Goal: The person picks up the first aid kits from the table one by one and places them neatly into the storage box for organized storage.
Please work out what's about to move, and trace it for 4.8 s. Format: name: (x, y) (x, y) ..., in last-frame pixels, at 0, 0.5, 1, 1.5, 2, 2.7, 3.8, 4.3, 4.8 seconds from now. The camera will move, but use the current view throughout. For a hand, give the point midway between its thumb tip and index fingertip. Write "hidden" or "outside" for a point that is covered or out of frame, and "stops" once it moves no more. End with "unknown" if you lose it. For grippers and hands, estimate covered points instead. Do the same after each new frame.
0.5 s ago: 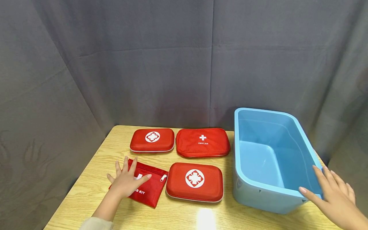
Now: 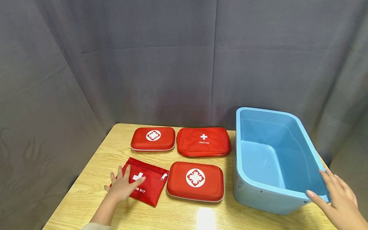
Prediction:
flat red first aid zipper pouch: (140, 182) (140, 182) (140, 182) (140, 182) (141, 181) (141, 179) (138, 171) (137, 163) (141, 156)
left hand: (140, 168) (137, 169) (132, 169) (127, 173) (125, 179) (125, 175) (122, 169) (122, 160) (124, 154)

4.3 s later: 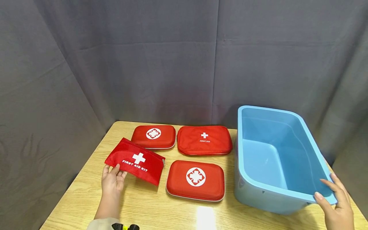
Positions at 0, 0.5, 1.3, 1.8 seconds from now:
flat red first aid zipper pouch: (136, 162) (140, 154) (157, 147) (165, 146)
left hand: (122, 159) (123, 152) (139, 144) (146, 144)

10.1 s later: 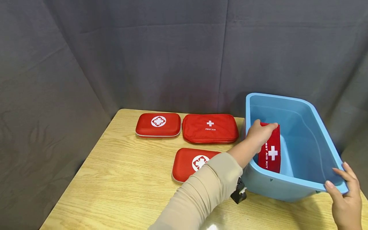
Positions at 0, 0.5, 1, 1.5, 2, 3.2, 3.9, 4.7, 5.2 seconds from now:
left hand: (265, 124) (254, 118) (245, 119) (227, 123) (211, 129) (189, 134) (185, 137) (186, 146) (186, 151)

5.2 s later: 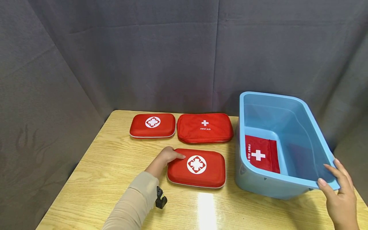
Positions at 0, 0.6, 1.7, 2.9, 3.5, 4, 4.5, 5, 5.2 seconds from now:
large red hard-shell first aid case: (197, 168) (198, 169) (200, 175) (198, 177) (195, 158) (198, 148) (201, 141) (205, 134) (208, 131)
left hand: (181, 152) (181, 155) (184, 164) (182, 166) (180, 156) (183, 151) (186, 146) (190, 141) (193, 138)

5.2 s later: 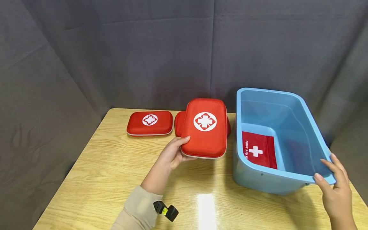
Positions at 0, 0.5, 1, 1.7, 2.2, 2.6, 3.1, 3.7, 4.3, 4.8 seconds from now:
large red hard-shell first aid case: (205, 128) (211, 122) (221, 122) (242, 120) (255, 120) (261, 121) (268, 122) (278, 124) (280, 133) (273, 140)
left hand: (190, 135) (196, 131) (205, 132) (225, 129) (235, 129) (243, 128) (251, 126) (262, 132) (261, 135) (259, 139)

